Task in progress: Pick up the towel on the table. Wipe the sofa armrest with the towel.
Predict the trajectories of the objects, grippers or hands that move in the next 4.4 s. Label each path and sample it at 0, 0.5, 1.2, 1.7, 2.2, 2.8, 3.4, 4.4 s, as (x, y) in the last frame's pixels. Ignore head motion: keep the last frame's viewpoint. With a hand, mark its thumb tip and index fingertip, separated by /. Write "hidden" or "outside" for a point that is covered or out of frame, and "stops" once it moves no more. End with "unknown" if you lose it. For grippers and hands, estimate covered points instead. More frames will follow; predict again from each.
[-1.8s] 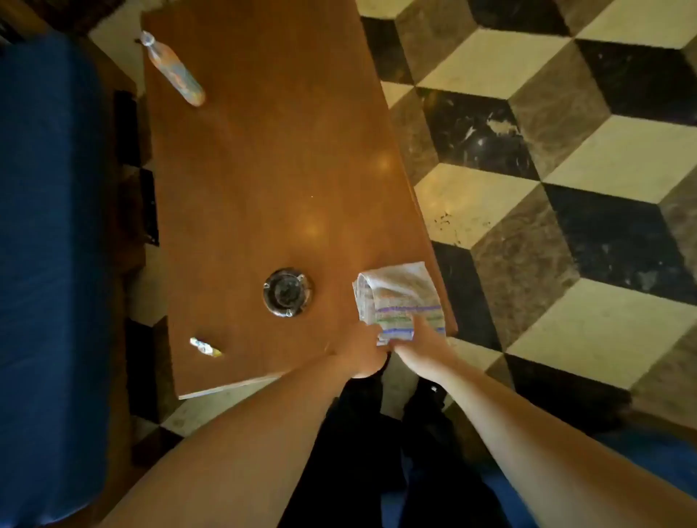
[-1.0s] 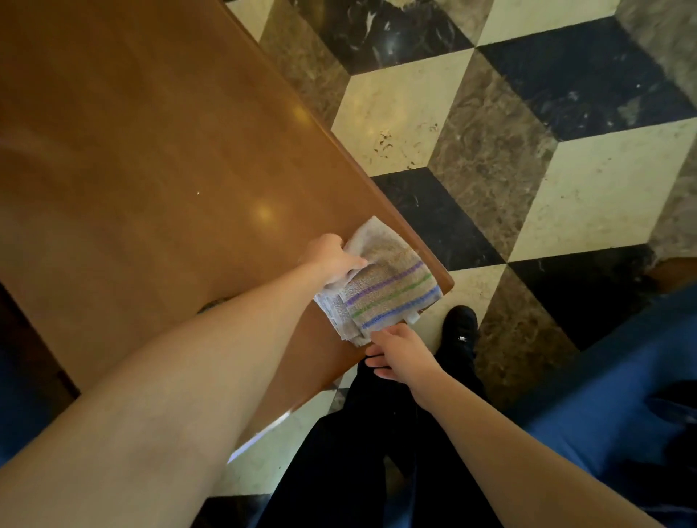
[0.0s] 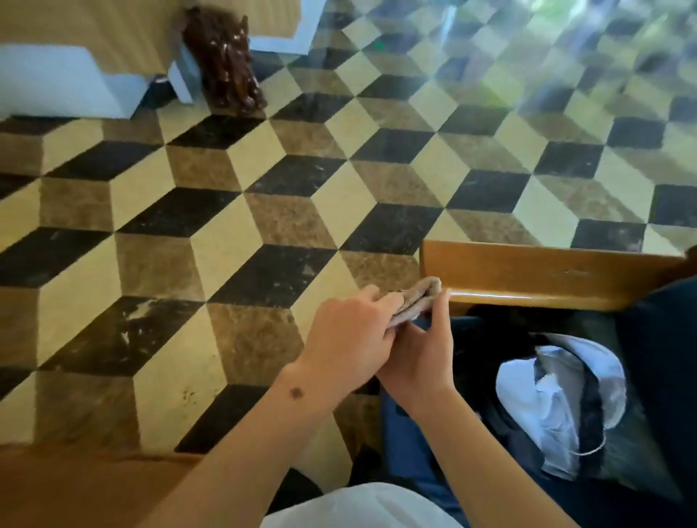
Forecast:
striped gray towel: (414, 303) (455, 227) (468, 208) (498, 198) (476, 185) (441, 226) (464, 267) (470, 253)
left hand: (399, 318)/(399, 305) (431, 204)/(418, 228) (469, 200)/(468, 211) (504, 193)/(509, 200) (492, 187)/(492, 194) (506, 226)/(504, 238) (486, 241)/(480, 256) (517, 241)/(523, 257)
right hand: (434, 289)/(373, 296) (476, 225)/(464, 217) (464, 213)/(456, 222) (506, 218)/(499, 226) (476, 198)/(476, 204) (442, 220)/(434, 236) (469, 256)/(461, 281) (464, 231)/(475, 254)

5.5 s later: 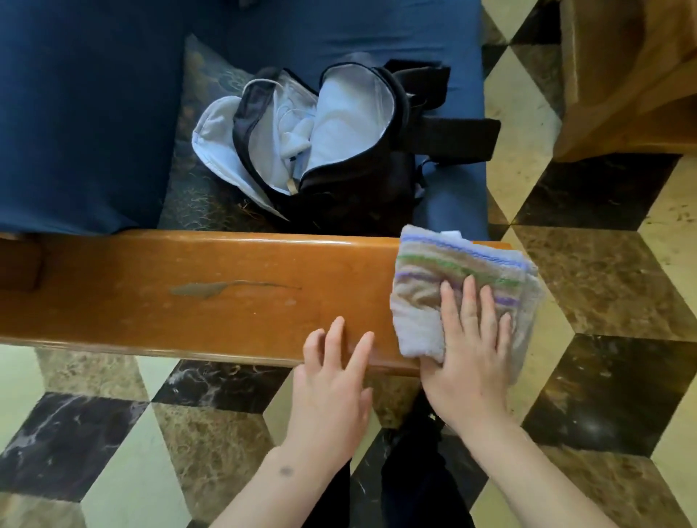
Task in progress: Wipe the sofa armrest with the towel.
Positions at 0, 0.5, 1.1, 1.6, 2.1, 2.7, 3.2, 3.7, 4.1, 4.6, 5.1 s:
striped gray towel: (462, 292) (434, 276) (343, 268) (269, 262) (312, 314) (265, 270) (105, 289) (270, 299) (192, 287) (81, 295) (245, 296)
left hand: (370, 382)/(368, 326) (258, 408)/(266, 351) unknown
right hand: (416, 341)/(451, 283) (382, 291)/(421, 253) unknown

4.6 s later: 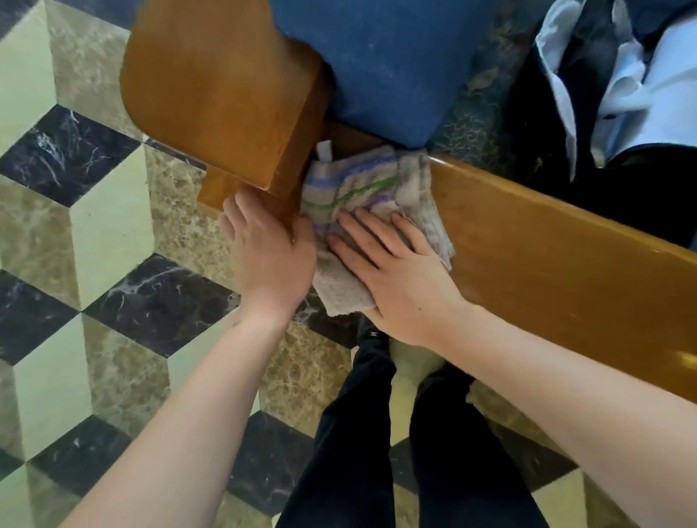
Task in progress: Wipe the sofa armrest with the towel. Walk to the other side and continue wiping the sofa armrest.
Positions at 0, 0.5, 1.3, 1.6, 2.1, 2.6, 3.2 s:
striped gray towel: (370, 218) (566, 292) outside outside (596, 290) (374, 259) (453, 344)
left hand: (295, 225)/(272, 210) (535, 284)/(527, 240) (569, 335)/(576, 287) (478, 284)/(473, 230) (355, 269)/(348, 216) (319, 235)/(319, 207) (314, 309)/(373, 327)
right hand: (358, 280)/(342, 231) (533, 362)/(538, 301) outside outside (494, 314)/(578, 281) (333, 310)/(344, 256) (552, 319)/(462, 267)

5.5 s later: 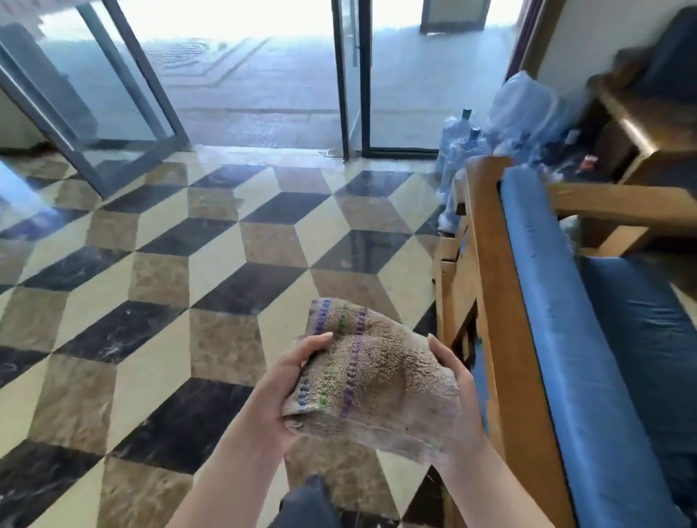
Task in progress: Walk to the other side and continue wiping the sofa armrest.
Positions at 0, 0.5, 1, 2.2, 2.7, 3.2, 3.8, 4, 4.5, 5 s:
striped gray towel: (372, 379) (397, 194) (446, 139) (497, 94) (543, 128) (556, 153) (539, 159) (543, 180) (538, 191) (518, 189)
left hand: (340, 352)/(350, 351) (382, 179)/(385, 186) (433, 124)/(435, 133) (491, 89)/(504, 89) (540, 122)/(553, 124) (571, 150)/(587, 164) (584, 180)/(591, 196) (587, 187)/(603, 207) (582, 193)/(602, 214) (567, 192)/(584, 212)
right hand: (426, 336)/(387, 332) (423, 177)/(402, 179) (463, 128)/(451, 130) (507, 95)/(502, 97) (550, 127)/(547, 133) (557, 151)/(555, 158) (539, 162)/(541, 163) (548, 183)/(545, 187) (547, 187)/(538, 202) (531, 187)/(518, 200)

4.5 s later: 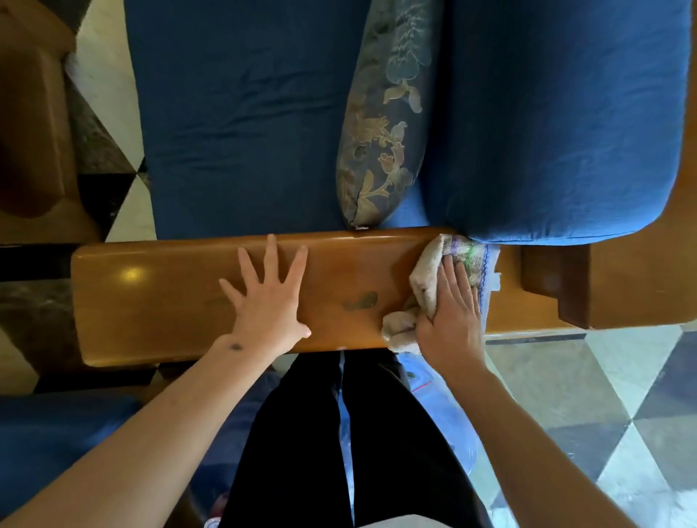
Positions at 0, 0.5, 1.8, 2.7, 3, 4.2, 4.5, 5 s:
striped gray towel: (446, 288) (491, 291) (426, 284) (354, 283) (290, 282) (301, 311) (411, 296) (467, 293)
left hand: (319, 328)/(300, 241) (355, 323)/(343, 239) (310, 354)/(290, 274) (246, 344)/(210, 278) (168, 323)/(131, 287) (235, 327)/(208, 286) (343, 332)/(315, 275) (350, 301)/(316, 257)
right hand: (424, 305)/(443, 256) (456, 306)/(482, 266) (411, 331)/(397, 285) (316, 296)/(349, 258) (249, 291)/(279, 254) (303, 358)/(276, 321) (402, 341)/(386, 302) (423, 318)/(447, 280)

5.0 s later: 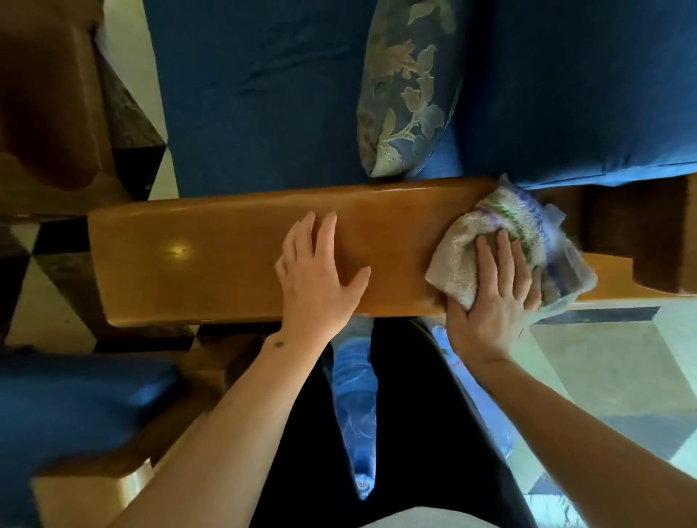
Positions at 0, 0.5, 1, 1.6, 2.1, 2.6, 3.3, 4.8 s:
striped gray towel: (509, 253) (286, 249) (155, 277) (382, 248) (469, 240) (169, 284) outside outside
left hand: (368, 262)/(330, 213) (160, 290)/(91, 265) (101, 325)/(77, 292) (297, 256)/(263, 219) (219, 280)/(174, 249) (126, 329)/(109, 308) outside outside
right hand: (453, 283)/(484, 239) (244, 281)/(263, 232) (173, 329)/(126, 297) (382, 300)/(356, 256) (412, 254)/(459, 220) (148, 333)/(154, 280) outside outside

